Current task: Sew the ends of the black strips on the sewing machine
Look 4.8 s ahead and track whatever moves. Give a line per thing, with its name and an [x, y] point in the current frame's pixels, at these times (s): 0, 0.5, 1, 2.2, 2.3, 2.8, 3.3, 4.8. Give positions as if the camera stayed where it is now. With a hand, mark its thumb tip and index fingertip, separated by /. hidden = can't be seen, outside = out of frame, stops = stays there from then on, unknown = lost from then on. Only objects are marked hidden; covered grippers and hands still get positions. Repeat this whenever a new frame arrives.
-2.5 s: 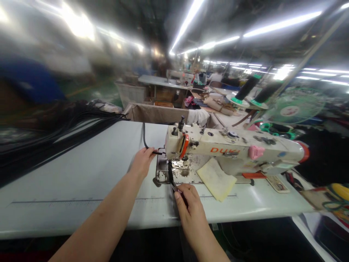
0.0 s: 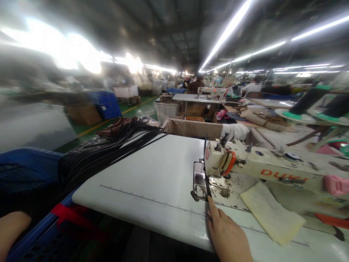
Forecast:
black strip: [208, 189] [209, 191] [208, 195] [214, 225] [214, 227] [213, 216] [212, 210] hidden
pale yellow cloth: [271, 212] [271, 212] [271, 212] [225, 194] [226, 193] [240, 202] [255, 203] hidden
metal thread snips: [209, 217] [208, 217] [209, 222] [217, 208] [212, 206] [228, 211] [278, 206] hidden
right hand: [214, 215]/[208, 198] [214, 218]/[209, 199] [216, 225]/[210, 202] [224, 208]/[216, 190] [219, 206]/[211, 188] [233, 213]/[226, 195] [256, 196]/[252, 195] unknown

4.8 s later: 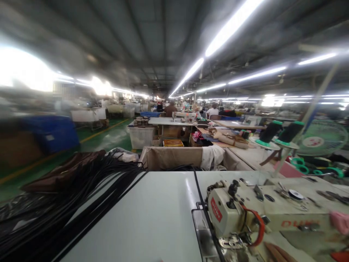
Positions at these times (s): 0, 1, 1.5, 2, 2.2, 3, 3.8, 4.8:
black strip: hidden [219, 254] outside outside outside [218, 249] [215, 243] [210, 238]

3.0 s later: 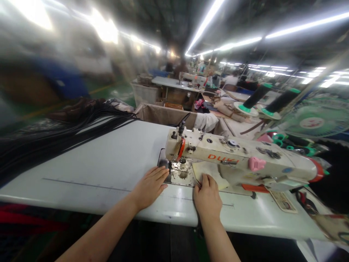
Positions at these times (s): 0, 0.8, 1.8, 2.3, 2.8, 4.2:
black strip: [170, 167] [170, 165] [170, 164] [160, 139] [142, 137] [142, 159]
metal thread snips: [198, 183] [197, 184] [198, 184] [197, 182] [197, 183] [177, 203]
left hand: [166, 183]/[170, 172] [166, 178]/[171, 169] [171, 157]/[176, 155] [165, 158]/[167, 158] [162, 163]/[165, 164] [167, 201]/[171, 199]
right hand: [200, 183]/[203, 173] [200, 183]/[202, 173] [199, 184]/[203, 173] [199, 184]/[203, 173] [199, 184]/[202, 174] [179, 202]/[170, 182]

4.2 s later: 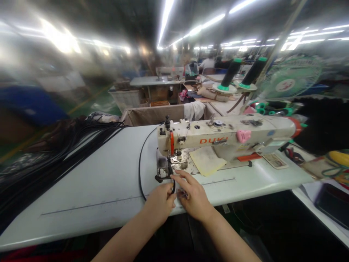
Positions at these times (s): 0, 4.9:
black strip: [140, 164] [175, 186]
metal thread snips: [184, 193] [258, 205]
left hand: [174, 194]/[178, 191] [164, 183]/[174, 176]
right hand: [185, 192]/[172, 177] [246, 201]/[245, 193]

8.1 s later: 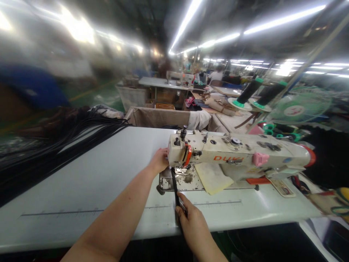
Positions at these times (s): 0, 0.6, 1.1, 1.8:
black strip: hidden [160, 140] [142, 157] [120, 177]
black strip: [176, 195] [175, 186] [174, 183] [175, 195]
metal thread snips: [183, 205] [182, 195] [161, 193] [143, 197]
left hand: [172, 158]/[175, 153] [164, 150]/[164, 155] [149, 173]/[149, 174] [129, 202]/[129, 197]
right hand: [179, 205]/[177, 191] [182, 200]/[180, 190] [165, 193]/[160, 201] [142, 189]/[141, 204]

